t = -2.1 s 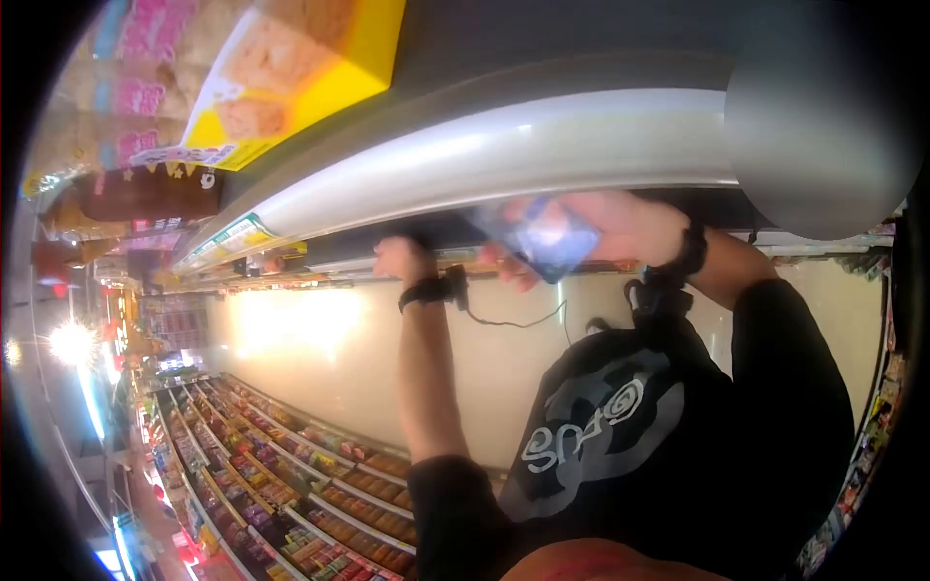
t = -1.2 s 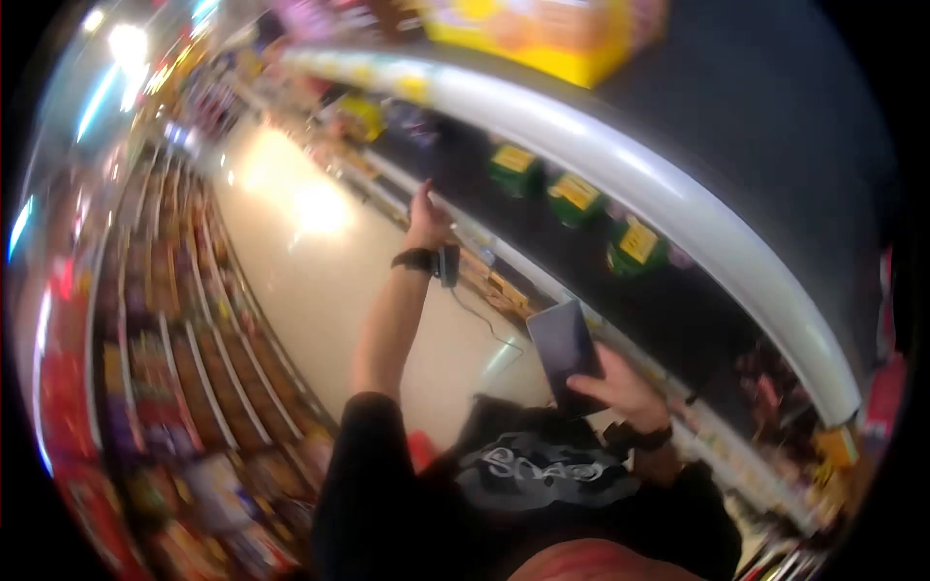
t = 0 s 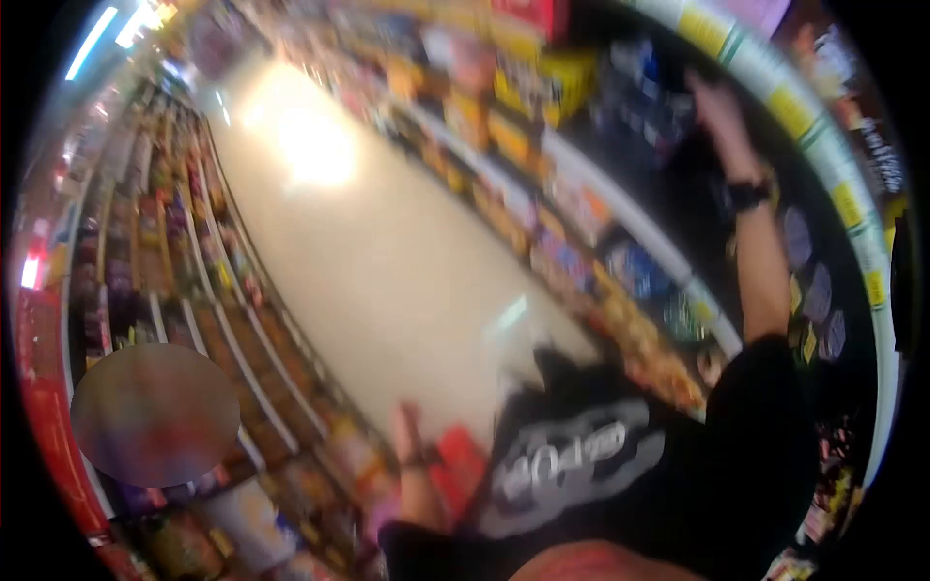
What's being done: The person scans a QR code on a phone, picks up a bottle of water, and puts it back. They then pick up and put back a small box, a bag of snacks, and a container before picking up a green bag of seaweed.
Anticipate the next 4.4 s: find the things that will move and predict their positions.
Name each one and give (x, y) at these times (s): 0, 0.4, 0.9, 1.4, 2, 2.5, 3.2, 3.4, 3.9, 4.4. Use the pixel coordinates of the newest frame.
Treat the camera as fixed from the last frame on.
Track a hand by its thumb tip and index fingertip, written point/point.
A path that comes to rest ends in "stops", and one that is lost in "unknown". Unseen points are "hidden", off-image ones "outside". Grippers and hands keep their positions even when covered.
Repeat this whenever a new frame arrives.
left hand: (396, 402)/(404, 406) (461, 421)/(466, 423) (451, 419)/(459, 417) (381, 439)/(389, 438) (311, 377)/(319, 377) (275, 320)/(284, 321) (238, 206)/(244, 209) (243, 181)/(249, 185) (244, 149)/(249, 150) unknown
right hand: (684, 72)/(695, 100) (693, 78)/(708, 78) (697, 124)/(726, 108) (382, 228)/(389, 198) (300, 197)/(308, 180) (234, 130)/(239, 120) (250, 104)/(252, 97) (250, 70)/(250, 66) outside unknown

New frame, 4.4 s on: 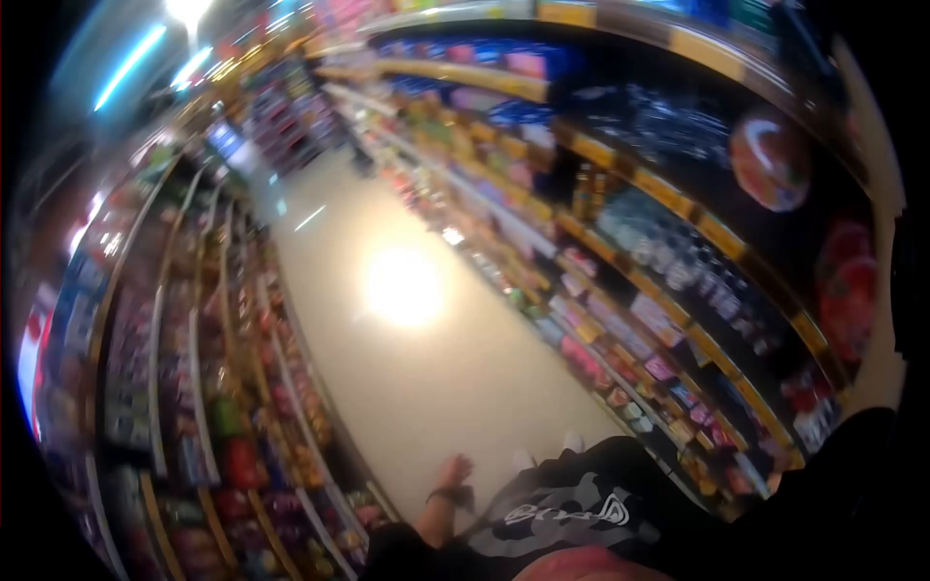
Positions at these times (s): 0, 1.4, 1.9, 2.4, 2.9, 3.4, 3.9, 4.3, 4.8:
clear plastic water bottle: hidden (542, 404) (529, 474) (444, 392) (413, 417) (332, 409) (256, 422) (230, 424) (281, 440)

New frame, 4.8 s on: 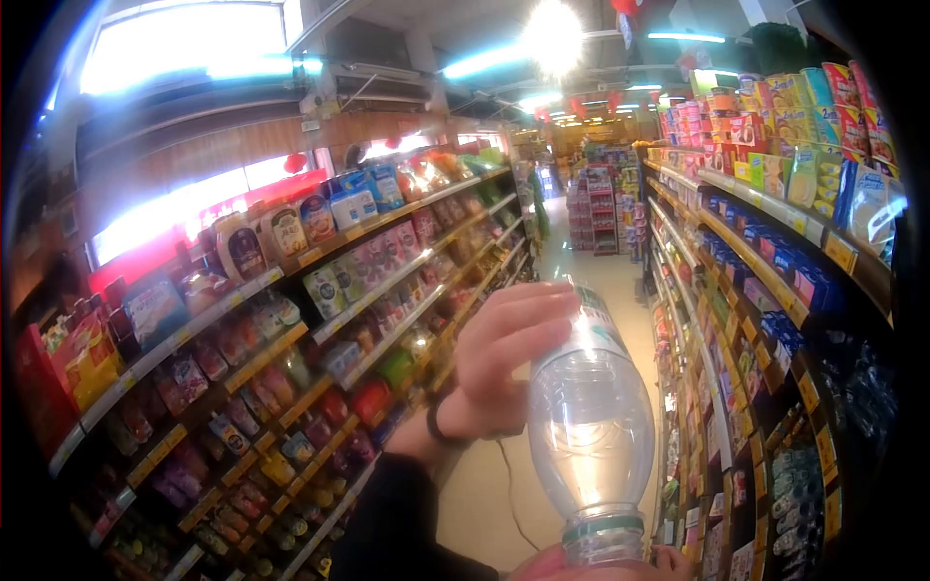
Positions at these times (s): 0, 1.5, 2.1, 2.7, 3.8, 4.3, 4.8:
clear plastic water bottle: (587, 404) (584, 560) (586, 567) (587, 570) (591, 574) (607, 570) (621, 554)
green bottle cap: hidden (630, 554) (628, 562) (630, 565) (634, 573) (658, 550) (680, 525)
left hand: (596, 366)/(568, 325) (568, 574)/(594, 541) (568, 580)/(596, 548) outside/(598, 553) outside/(607, 562) outside/(617, 571) (592, 579)/(631, 564)
right hand: (658, 553)/(652, 547) (624, 566)/(633, 551) (616, 578)/(626, 562) outside/(623, 568) outside/(643, 566) outside/(636, 578) outside/(647, 567)

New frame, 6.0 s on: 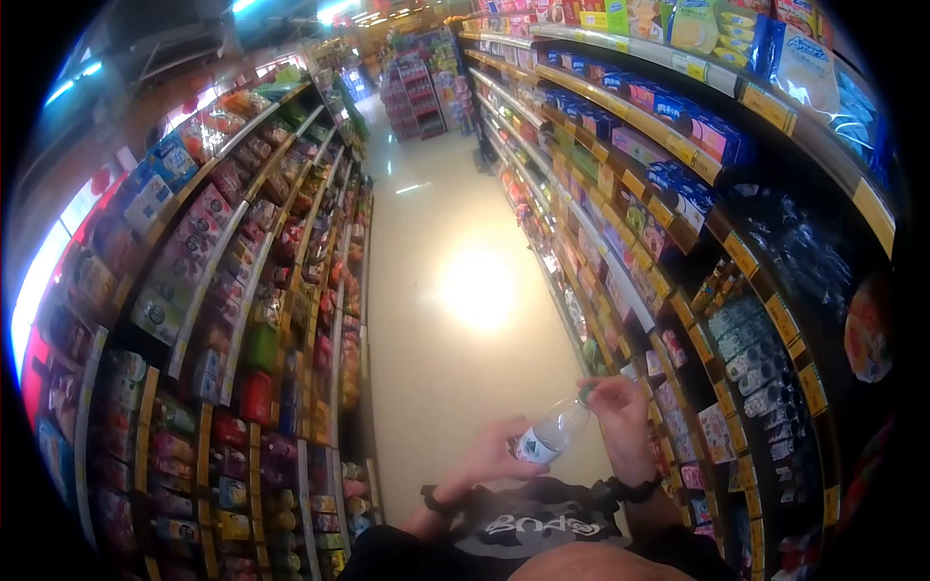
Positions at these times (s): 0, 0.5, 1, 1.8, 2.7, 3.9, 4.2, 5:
clear plastic water bottle: (551, 433) (547, 458) (528, 463) (506, 451) hidden hidden hidden hidden
green bottle cap: (586, 394) (586, 434) (566, 432) (535, 412) hidden hidden hidden hidden
left hand: (544, 470)/(548, 430) (538, 488)/(547, 447) (525, 497)/(529, 457) (500, 484)/(490, 445) (538, 512)/(551, 492) (530, 524)/(536, 510) (531, 524)/(540, 510) (550, 546)/(557, 531)
right hand: (588, 401)/(592, 389) (593, 435)/(570, 424) (571, 434)/(558, 411) (497, 472)/(502, 439) unknown

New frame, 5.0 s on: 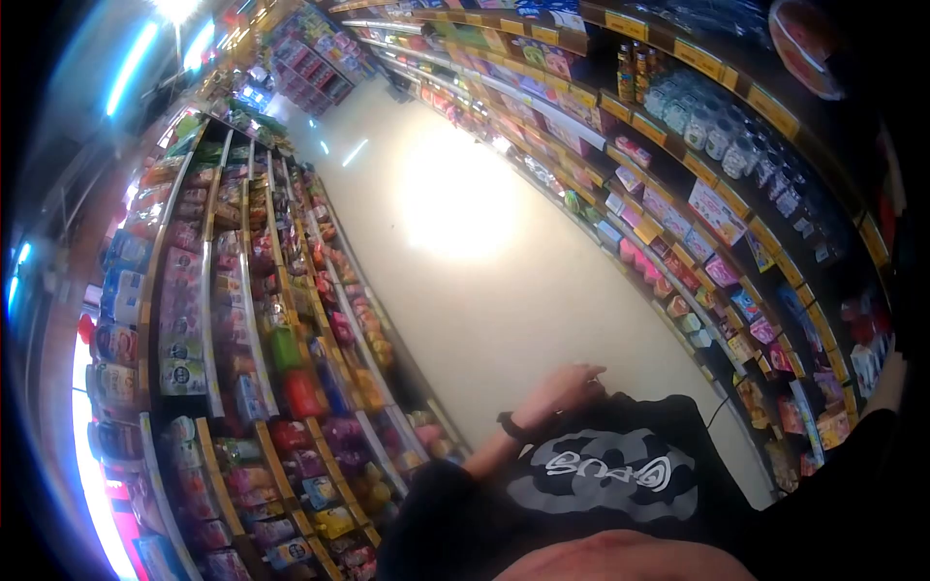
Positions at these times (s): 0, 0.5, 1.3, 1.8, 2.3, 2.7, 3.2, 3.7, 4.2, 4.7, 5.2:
left hand: (599, 385)/(600, 367) (629, 429)/(631, 411) (791, 454)/(787, 456) (800, 544)/(794, 545) unknown

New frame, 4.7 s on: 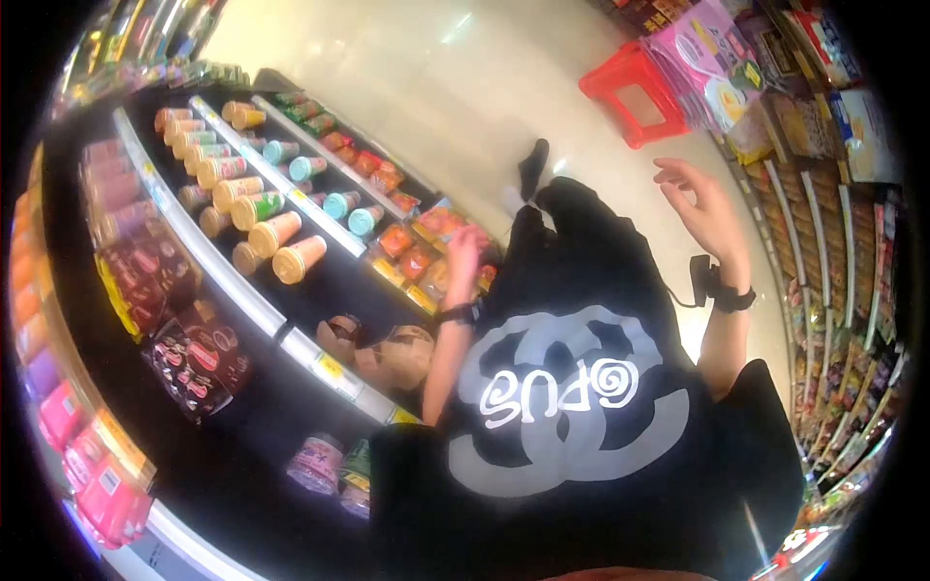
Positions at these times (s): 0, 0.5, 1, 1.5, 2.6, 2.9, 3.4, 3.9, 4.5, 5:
left hand: (474, 232)/(478, 227) (467, 265)/(474, 264) (490, 226)/(496, 228) (551, 218)/(550, 217) (599, 191)/(594, 196) (575, 188)/(575, 195) (471, 135)/(481, 133) (431, 103)/(441, 104) outside (453, 18)/(458, 27)
right hand: (670, 187)/(661, 163) (682, 210)/(675, 188) (734, 212)/(728, 195) (793, 198)/(788, 184) (812, 213)/(808, 200) (810, 186)/(806, 173) (728, 20)/(718, 11) outside unknown

